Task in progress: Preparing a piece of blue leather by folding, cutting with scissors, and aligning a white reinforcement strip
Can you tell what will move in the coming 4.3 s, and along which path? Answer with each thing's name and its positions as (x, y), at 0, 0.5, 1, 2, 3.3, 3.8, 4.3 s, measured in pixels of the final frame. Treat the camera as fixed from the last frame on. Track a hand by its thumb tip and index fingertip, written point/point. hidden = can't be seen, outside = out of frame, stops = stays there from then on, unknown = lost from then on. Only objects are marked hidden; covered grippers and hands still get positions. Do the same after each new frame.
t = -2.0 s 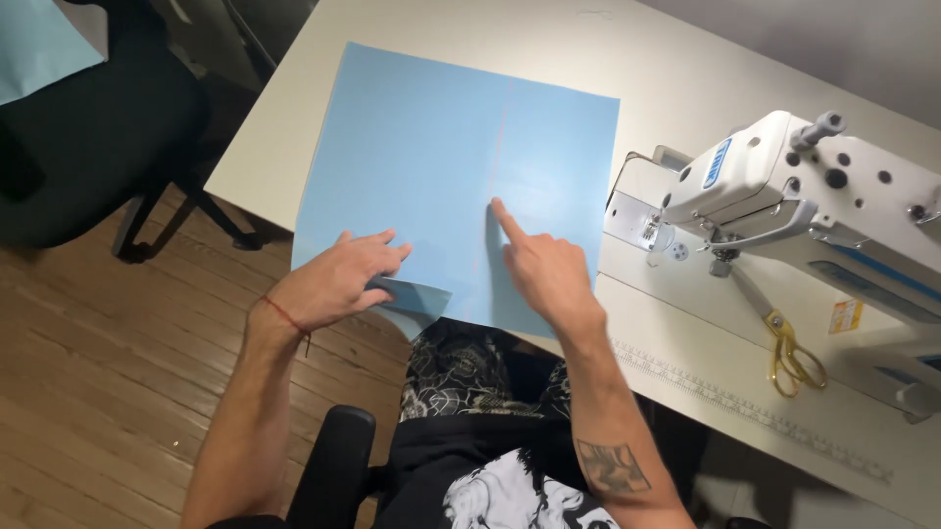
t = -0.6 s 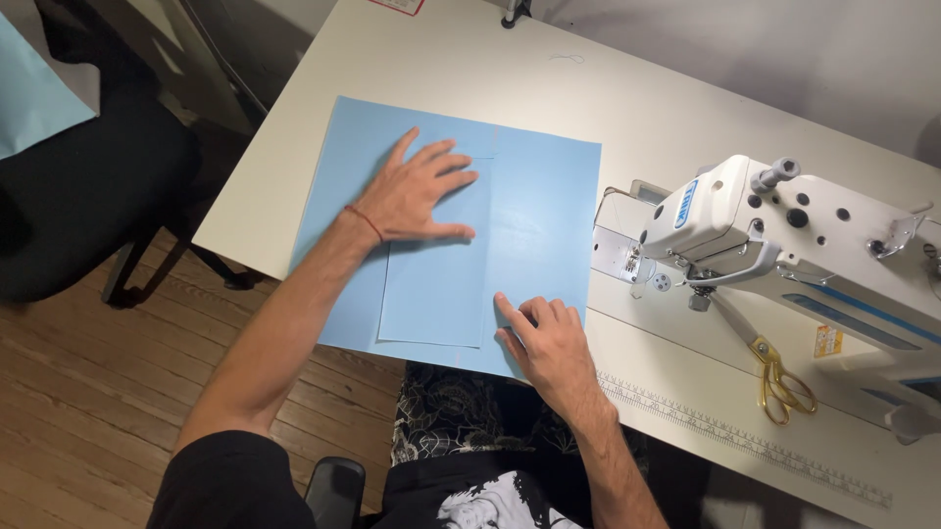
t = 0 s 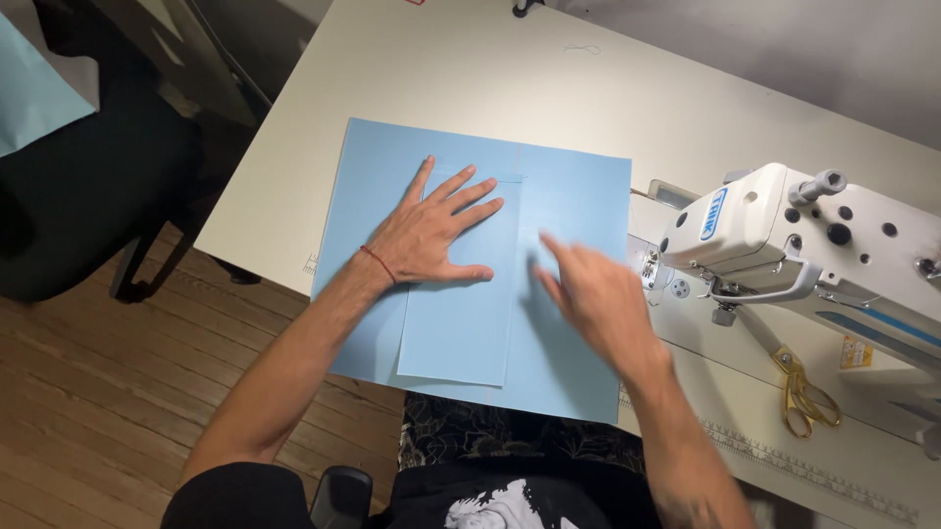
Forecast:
large blue leather sheet: (473, 267) (481, 244) (472, 238) stops
small blue leather rectangle: (462, 278) (461, 270) (462, 268) (458, 268) (465, 248) stops
left hand: (494, 276)/(502, 204) (503, 269)/(510, 190) (497, 265)/(499, 198) (496, 272)/(506, 194) (496, 252)/(493, 181) (494, 254)/(493, 182) (489, 259)/(491, 182)
right hand: (541, 274)/(542, 242) (505, 220)/(521, 181) (521, 223)/(529, 179) (526, 212)/(520, 175) (509, 387)/(507, 368) (506, 389)/(504, 364) (500, 394)/(499, 363)

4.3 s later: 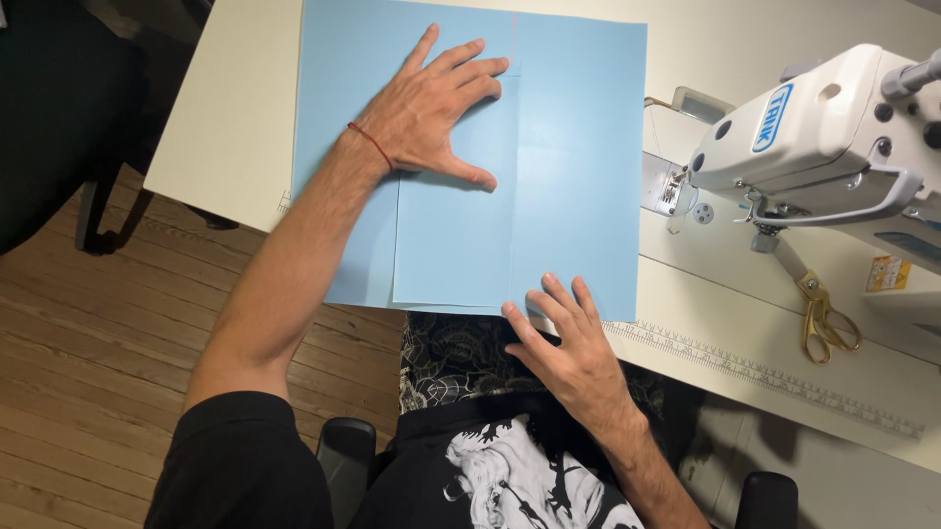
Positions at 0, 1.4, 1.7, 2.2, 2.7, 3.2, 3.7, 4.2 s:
large blue leather sheet: (469, 159) (469, 159) (469, 159) (477, 199) (501, 315) (544, 339) (606, 323) (682, 310)
small blue leather rectangle: (459, 184) (462, 184) (461, 185) (461, 210) (457, 308) (478, 324) (531, 311) (587, 301)
left hand: (492, 193)/(491, 99) (495, 192)/(492, 101) (495, 194)/(493, 103) (493, 220)/(501, 125) (488, 313)/(514, 209) (506, 323)/(520, 220) (557, 313)/(577, 211) (611, 313)/(649, 217)
right hand: (509, 341)/(508, 309) (503, 358)/(510, 314) (502, 364)/(510, 323) (516, 321)/(507, 324) (523, 422)/(509, 426) (566, 433)/(548, 430) (612, 426)/(597, 423) (634, 435)/(620, 421)

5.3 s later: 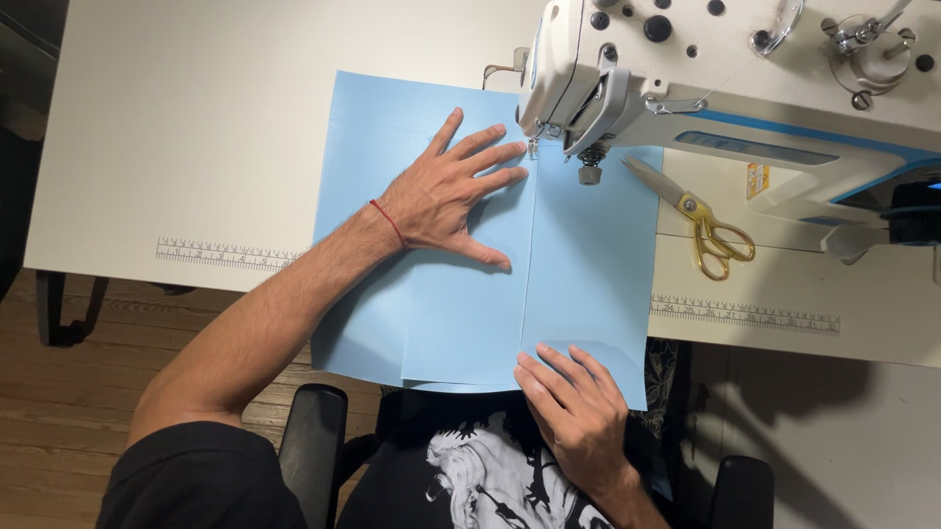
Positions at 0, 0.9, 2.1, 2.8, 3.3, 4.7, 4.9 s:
left hand: (505, 275)/(523, 174) (502, 273)/(522, 174) (510, 256)/(525, 170) (514, 253)/(530, 172) (511, 255)/(525, 169) stops
right hand: (527, 382)/(519, 374) (524, 381)/(518, 373) (523, 388)/(532, 351) (600, 146)/(610, 130) (791, 257)/(846, 226) (769, 263)/(811, 236) (759, 275)/(834, 249)

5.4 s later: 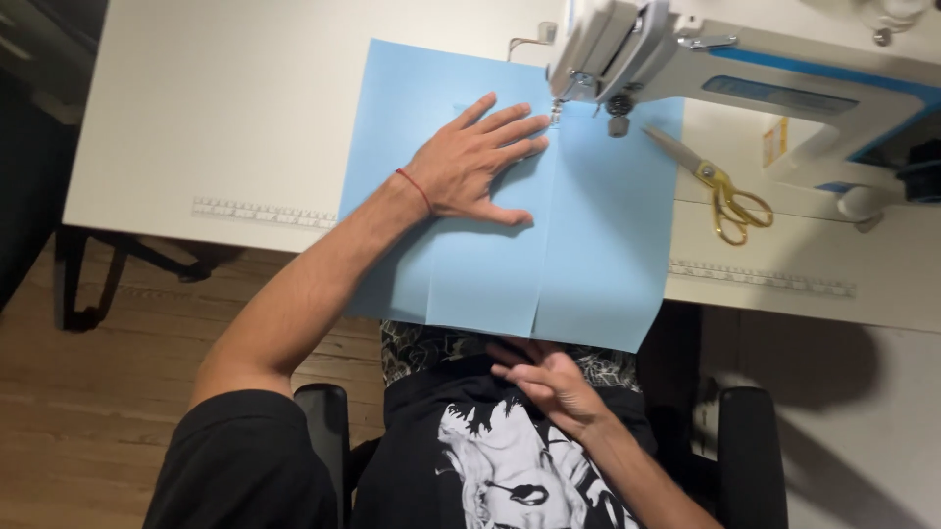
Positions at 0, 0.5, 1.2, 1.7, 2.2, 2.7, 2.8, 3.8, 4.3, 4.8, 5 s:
large blue leather sheet: (513, 197) (513, 198) (512, 200) (513, 197) (514, 185) (514, 173) (515, 169) (510, 162) (507, 156) (510, 142) (510, 135)
small blue leather rectangle: (494, 217) (494, 219) (491, 219) (493, 216) (493, 204) (493, 192) (494, 188) (492, 180) (495, 176) (497, 162) (497, 156)
left hand: (529, 226)/(546, 141) (532, 221)/(547, 139) (528, 223)/(544, 139) (530, 219)/(539, 142) (532, 206)/(544, 125) (534, 193)/(547, 114) (535, 189)/(548, 111) (533, 180)/(549, 99) (532, 188)/(547, 92) (533, 176)/(547, 90) (534, 169)/(545, 87)
right hand: (513, 373)/(505, 334) (534, 346)/(526, 348) (529, 347)/(520, 352) (529, 342)/(523, 346) (534, 330)/(529, 332) (534, 317)/(528, 321) (534, 314)/(528, 320) (562, 214)/(565, 172) (540, 205)/(547, 156) (542, 194)/(550, 145) (543, 187)/(550, 145)

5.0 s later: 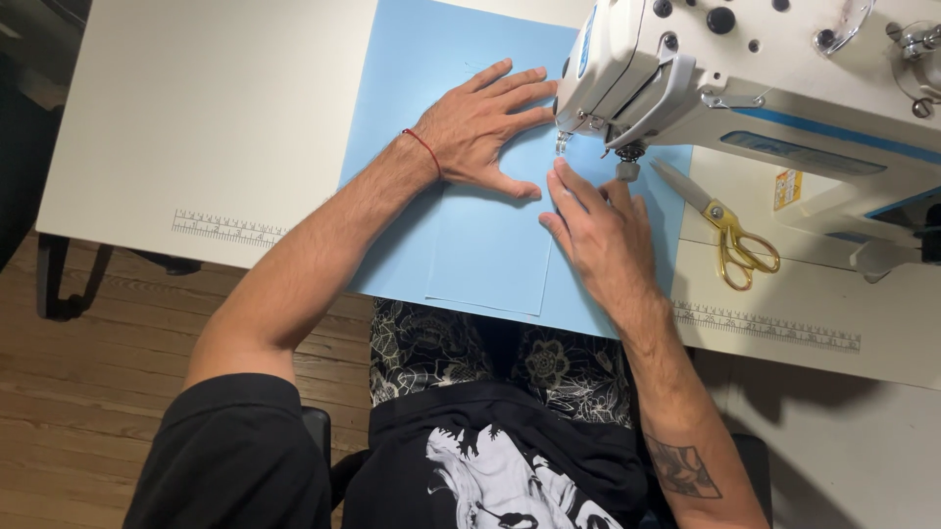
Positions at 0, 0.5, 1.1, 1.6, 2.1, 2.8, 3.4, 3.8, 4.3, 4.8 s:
large blue leather sheet: (513, 163) (516, 150) (518, 136) (523, 137) (520, 137) (519, 127) (521, 112) (523, 101) (525, 87) (527, 74)
small blue leather rectangle: (498, 184) (500, 169) (501, 154) (506, 152) (504, 151) (504, 142) (506, 127) (508, 116) (511, 101) (513, 88)
left hand: (536, 201)/(552, 116) (538, 185)/(556, 102) (538, 170)/(562, 84) (528, 246)/(560, 143) (524, 249)/(558, 144) (524, 242)/(556, 135) (526, 227)/(558, 120) (529, 213)/(556, 123) (533, 197)/(556, 108) (535, 182)/(568, 89)
right hand: (544, 219)/(553, 177) (546, 222)/(551, 190) (542, 239)/(547, 206) (541, 247)/(549, 210) (536, 279)/(536, 265) (535, 293)/(537, 269) (534, 280)/(540, 253) (537, 271)/(542, 240) (539, 257)/(548, 224) (538, 243)/(551, 208)

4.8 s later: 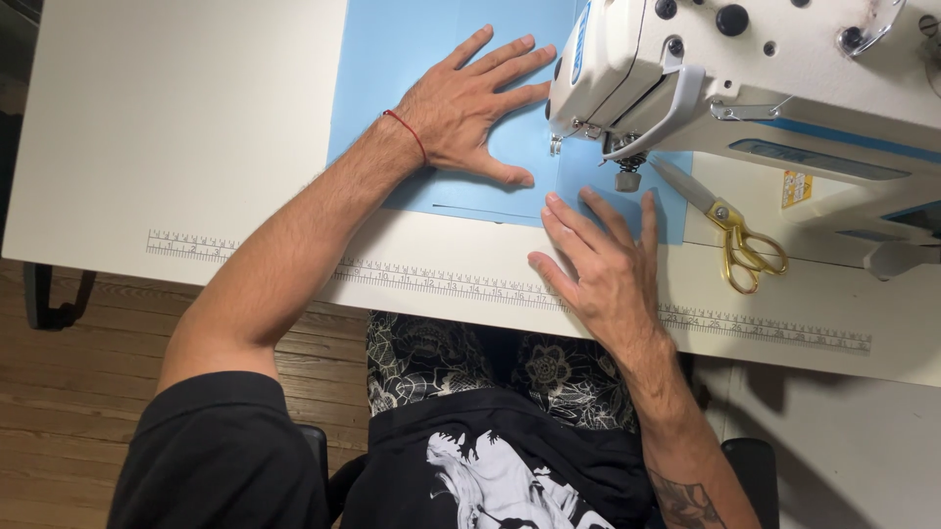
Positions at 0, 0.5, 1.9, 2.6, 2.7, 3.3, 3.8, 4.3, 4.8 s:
large blue leather sheet: (515, 73) (516, 57) (514, 19) (514, 4) (515, 2) outside outside outside (417, 62)
small blue leather rectangle: (500, 88) (501, 72) (498, 37) (499, 22) (500, 20) (502, 17) (505, 17) (502, 15) (432, 81)
gold-handled scissors: (728, 219) (728, 219) (728, 219) (728, 219) (728, 219) (728, 219) (728, 219) (711, 243) (670, 307)
left hand: (527, 187)/(560, 87) (529, 174)/(562, 67) (535, 162)/(558, 93) (535, 143)/(562, 69) (537, 142)/(562, 68) (538, 134)/(565, 60) (539, 143)/(567, 64) (453, 21)/outside (389, 118)/(394, 76)
right hand: (532, 254)/(544, 216) (534, 242)/(548, 201) (800, 290)/(862, 270) (796, 282)/(874, 264) (797, 282)/(875, 262) (795, 285)/(835, 264) (805, 300)/(851, 283) (722, 296)/(738, 274) (685, 360)/(696, 295)

